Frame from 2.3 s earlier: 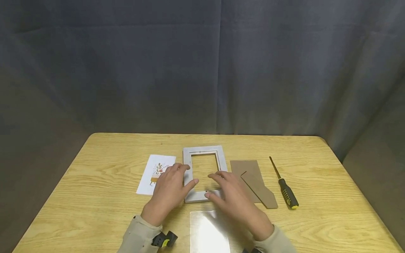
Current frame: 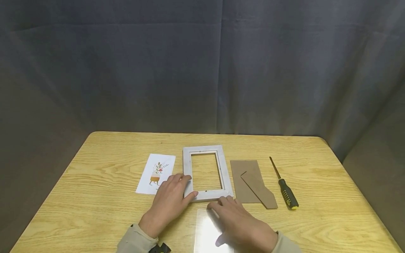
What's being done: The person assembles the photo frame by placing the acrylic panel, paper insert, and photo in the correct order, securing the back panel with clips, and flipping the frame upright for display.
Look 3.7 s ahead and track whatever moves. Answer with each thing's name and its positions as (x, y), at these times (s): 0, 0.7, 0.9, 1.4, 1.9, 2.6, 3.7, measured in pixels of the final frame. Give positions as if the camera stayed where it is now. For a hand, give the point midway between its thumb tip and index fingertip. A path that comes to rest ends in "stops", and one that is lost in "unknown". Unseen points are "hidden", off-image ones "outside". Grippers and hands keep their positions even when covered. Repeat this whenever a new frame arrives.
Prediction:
clear acrylic panel: (215, 233) (215, 230) (216, 230) (219, 223) (224, 205) (224, 178) (217, 161)
right hand: (212, 222) (211, 206) (212, 202) (216, 191) (222, 172) (227, 154) (227, 142)

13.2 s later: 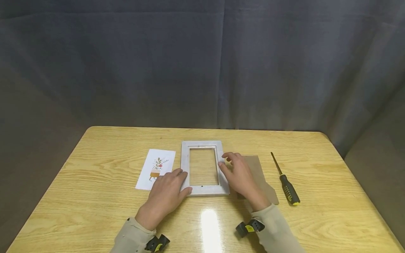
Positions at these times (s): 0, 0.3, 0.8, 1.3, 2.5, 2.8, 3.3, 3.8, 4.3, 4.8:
white paper with flower picture: (156, 169) (156, 169) (156, 169) (156, 169) (157, 170) (156, 170) (156, 171) (157, 171) (159, 160) (166, 154)
left hand: (191, 177) (190, 172) (185, 161) (178, 159) (168, 172) (167, 173) (167, 173) (167, 172) (161, 161) (160, 156)

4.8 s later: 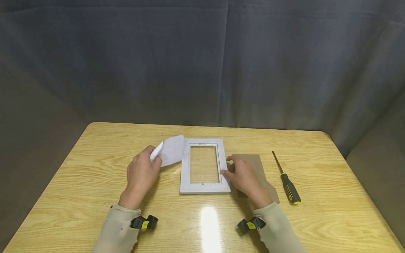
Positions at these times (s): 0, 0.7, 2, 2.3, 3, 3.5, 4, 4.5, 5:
white paper with flower picture: (167, 151) (167, 147) (170, 144) (179, 144) (186, 148) (196, 158) (199, 161) (200, 162) (205, 165)
left hand: (161, 153) (161, 150) (165, 148) (170, 148) (179, 153) (189, 160) (190, 162) (191, 162) (195, 163)

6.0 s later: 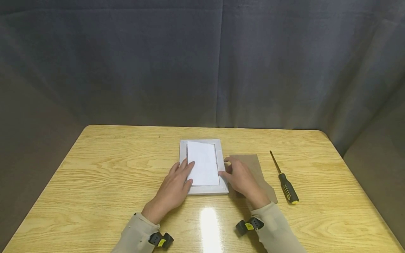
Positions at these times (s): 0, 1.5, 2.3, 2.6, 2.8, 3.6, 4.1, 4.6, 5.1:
left hand: (194, 168) (197, 177) (197, 177) (197, 176) (197, 176) (204, 177) stops
right hand: (222, 164) (222, 164) (222, 164) (222, 162) (226, 159) (240, 163) (242, 167) (243, 167) (240, 162)

